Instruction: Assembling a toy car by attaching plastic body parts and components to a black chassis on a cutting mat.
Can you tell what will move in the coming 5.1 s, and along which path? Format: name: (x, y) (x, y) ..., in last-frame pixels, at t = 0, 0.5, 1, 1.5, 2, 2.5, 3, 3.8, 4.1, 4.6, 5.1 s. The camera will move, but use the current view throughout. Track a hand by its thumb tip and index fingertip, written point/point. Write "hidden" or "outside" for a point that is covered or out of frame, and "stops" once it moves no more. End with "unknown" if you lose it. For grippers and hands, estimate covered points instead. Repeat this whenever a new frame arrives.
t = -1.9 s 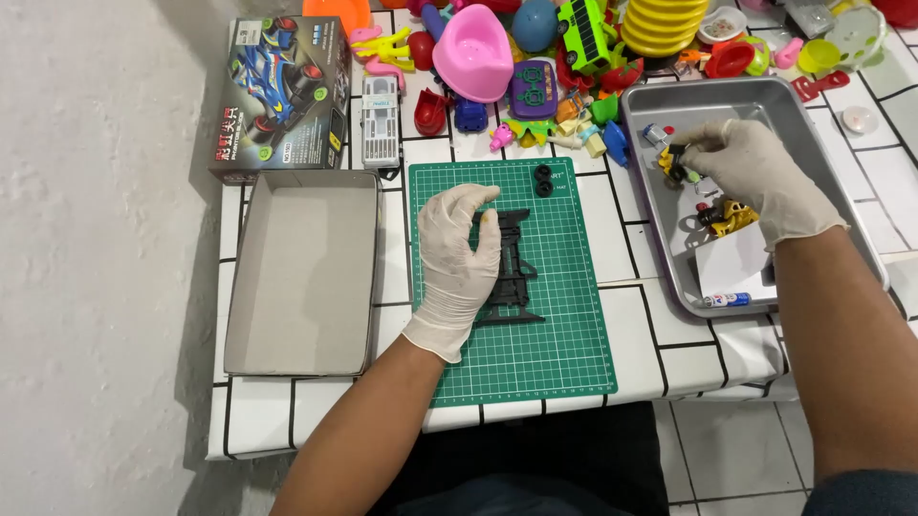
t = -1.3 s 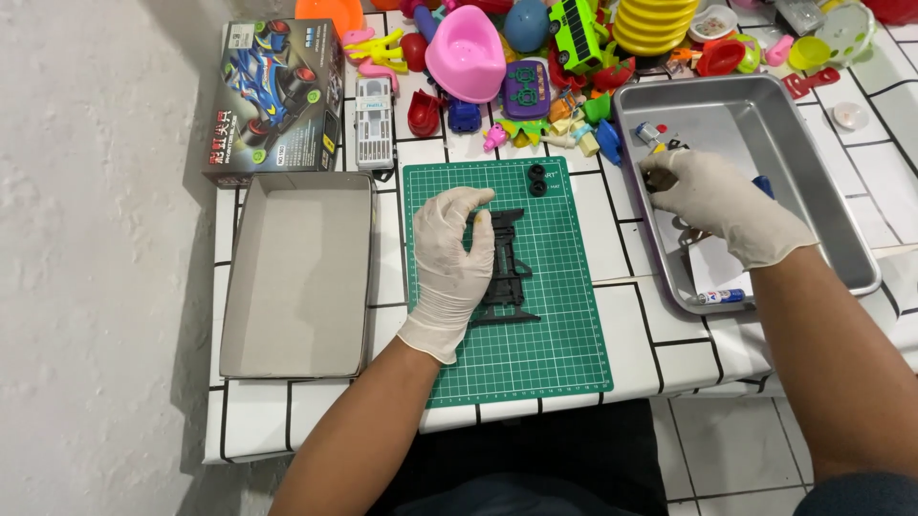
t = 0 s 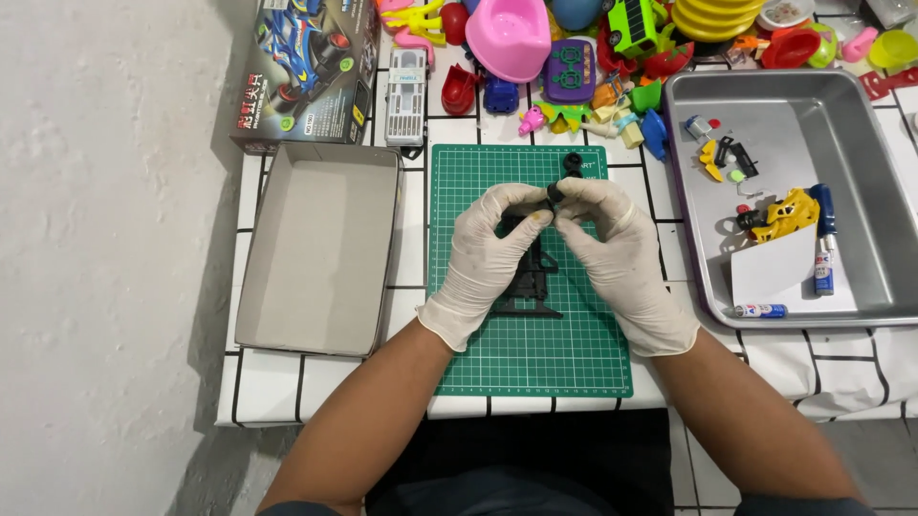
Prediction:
black toy wheel: (554, 193) (544, 213) (490, 191) (493, 198) (525, 193) (529, 192) (532, 195) (537, 197) stops
small silver screws: hidden (565, 206) (548, 267) (532, 326) stops
left hand: (550, 212)/(541, 194) (556, 217)/(546, 193) (502, 188)/(491, 171) (507, 194)/(499, 174) (533, 202)/(526, 172) (535, 197)/(530, 172) (537, 200)/(537, 179) (543, 212)/(540, 178) (537, 208)/(537, 180) (535, 208)/(539, 189) (537, 203)/(529, 181)
right hand: (550, 221)/(561, 180) (562, 212)/(575, 170) (545, 328)/(514, 313) (551, 304)/(529, 280) (529, 199)/(533, 186) (547, 203)/(542, 188) (539, 209)/(544, 193) (541, 210)/(565, 176) (541, 211)/(547, 180) (540, 214)/(547, 199) (528, 216)/(534, 184)

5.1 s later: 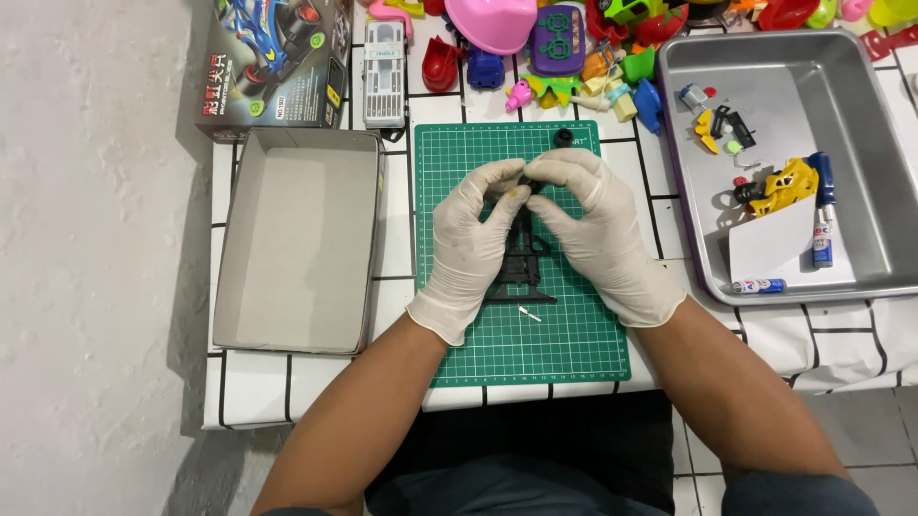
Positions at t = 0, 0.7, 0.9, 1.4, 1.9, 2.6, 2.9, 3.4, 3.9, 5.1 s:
black toy wheel: (532, 183) (578, 137) stops
black toy wheel: (746, 193) (746, 193) (746, 193) (746, 199) (746, 205) (756, 200) (761, 194) (809, 168) (779, 180) (768, 162)
yellow toy car body shell: (785, 186) (785, 186) (785, 186) (785, 186) (785, 186) (785, 186) (790, 208) (810, 205) (802, 222) (817, 214)
left hand: (530, 185)/(521, 161) (497, 177)/(502, 156) (499, 177)/(504, 156) (499, 180)/(506, 159) (501, 177)/(507, 158) (496, 177)/(502, 157) (499, 178)/(506, 157) (494, 177)/(500, 158) (494, 177)/(503, 159) (502, 180)/(508, 160)
right hand: (521, 199)/(526, 164) (583, 147)/(584, 130) (578, 145)/(580, 126) (712, 151)/(706, 143) (749, 207)/(742, 204) (761, 207)/(762, 190) (784, 201)/(765, 191) (821, 167)/(808, 168) (789, 179)/(776, 187) (762, 167)/(758, 167)

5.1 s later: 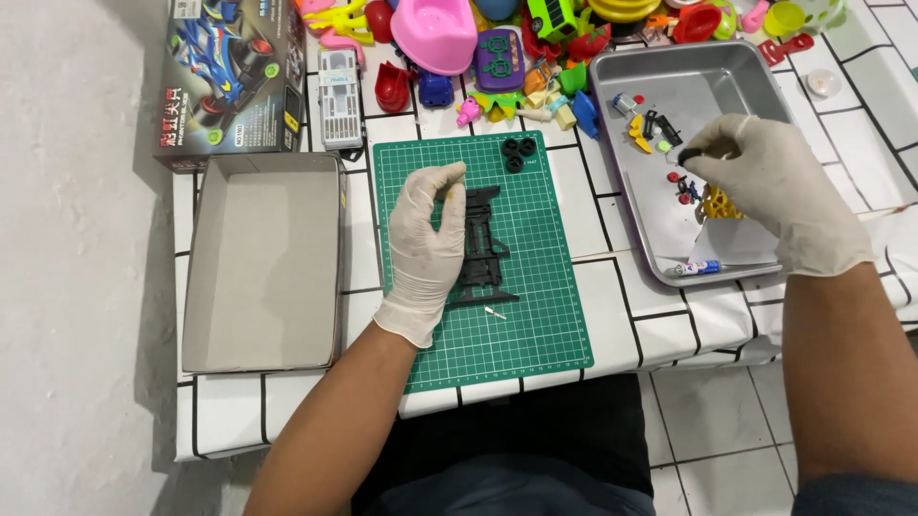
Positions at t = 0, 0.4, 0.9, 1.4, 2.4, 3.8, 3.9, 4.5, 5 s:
black toy wheel: (690, 156) (471, 172) (467, 181) (484, 187) (483, 182) (491, 186) (489, 186) stops
left hand: (456, 188)/(460, 169) (456, 181)/(463, 158) (458, 185)/(457, 162) (476, 190)/(477, 167) (476, 191)/(473, 170) (486, 196)/(476, 166) (482, 194)/(474, 166) stops
right hand: (686, 161)/(684, 161) (475, 180)/(464, 166) (474, 208)/(467, 187) (489, 187)/(491, 167) (479, 200)/(479, 158) (494, 198)/(493, 164) stops

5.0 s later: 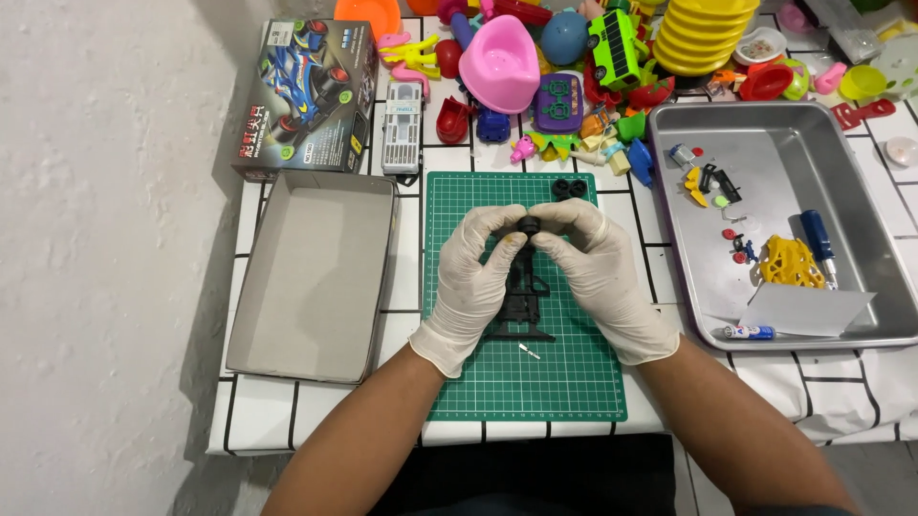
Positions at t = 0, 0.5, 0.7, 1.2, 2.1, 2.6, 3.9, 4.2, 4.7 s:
black toy wheel: (529, 225) (528, 226) (522, 221) (568, 193) (580, 203) hidden (581, 209) stops
left hand: (523, 231)/(519, 211) (523, 230)/(522, 215) (516, 225)/(516, 210) (505, 223)/(507, 202) (490, 218)/(497, 198) (492, 221)/(501, 204) (523, 249)/(518, 214) (516, 235)/(515, 211) (514, 237)/(515, 214)
right hand: (533, 235)/(537, 211) (529, 235)/(533, 215) (525, 233)/(528, 208) (569, 200)/(574, 172) (578, 211)/(580, 196) (576, 210)/(572, 195) (695, 190)/(681, 189) (755, 222)/(761, 232) (740, 222)/(750, 234)

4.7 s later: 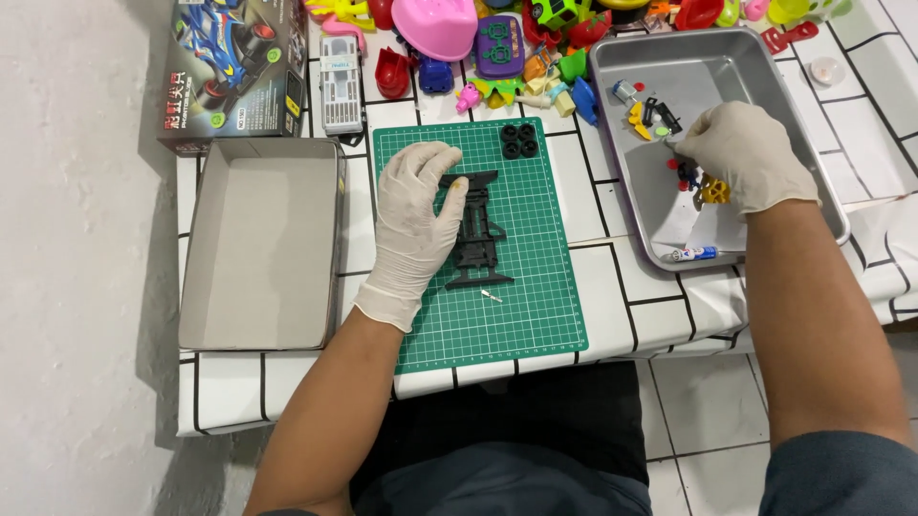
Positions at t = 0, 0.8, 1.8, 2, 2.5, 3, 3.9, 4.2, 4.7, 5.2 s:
bunch of small metal fasteners: (674, 145) (670, 144) (478, 300) stops
left hand: (460, 178)/(458, 154) (459, 177)/(457, 153) (449, 173)/(444, 156) (451, 173)/(445, 154) (449, 174)/(446, 155) (457, 178)/(452, 161) (471, 181)/(446, 126) (466, 177)/(445, 128) (465, 176)/(446, 131) (468, 177)/(451, 134)
right hand: (680, 148)/(690, 159) (683, 146)/(667, 148) (488, 302)/(490, 305) (494, 298)/(492, 300) (490, 311)/(482, 288) (522, 267)/(520, 261) (670, 88)/(665, 88) (659, 94)/(652, 98) (673, 78)/(671, 83) (710, 187)/(706, 199)

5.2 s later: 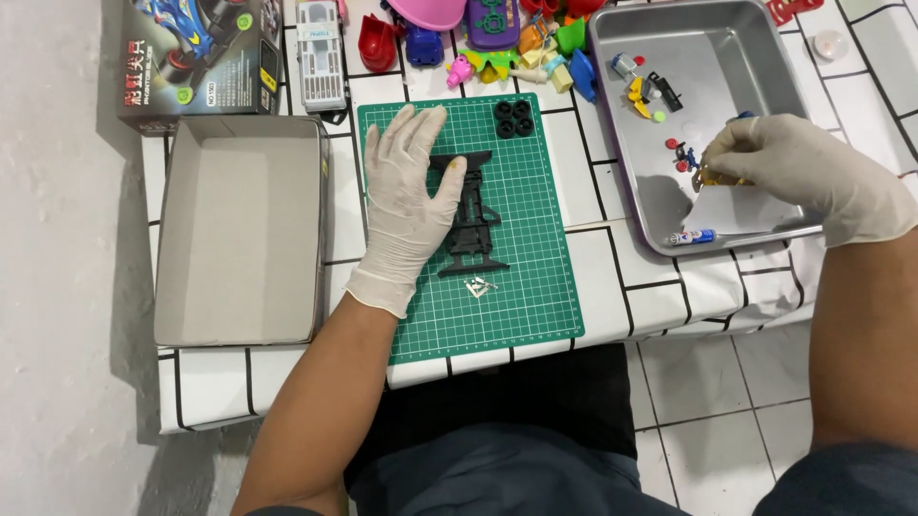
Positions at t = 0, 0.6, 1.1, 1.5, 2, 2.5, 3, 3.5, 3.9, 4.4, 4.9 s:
thin metal axle rods: hidden hidden hidden (691, 168) (502, 201) (405, 223) (400, 201) (405, 191) stops
small red roller: (681, 166) (681, 166) (681, 166) (681, 166) (681, 166) (681, 166) (681, 166) (682, 167) (682, 168) (687, 146) (677, 136)
left hand: (461, 158)/(441, 111) (454, 162)/(442, 123) (452, 162)/(442, 122) (447, 158)/(435, 121) (413, 186)/(386, 118) (309, 209)/(299, 125) (341, 187)/(335, 116) (365, 171)/(367, 109) (368, 169)/(370, 108) (370, 165)/(369, 106) (367, 161)/(360, 102)
right hand: (711, 169)/(706, 181) (711, 160)/(698, 178) (701, 163)/(692, 177) (709, 163)/(700, 174) (507, 205)/(516, 209) (414, 241)/(423, 233) (419, 239)/(410, 239) (595, 156)/(586, 152) (685, 169)/(697, 173) (692, 147)/(692, 153) (679, 145)/(672, 135)

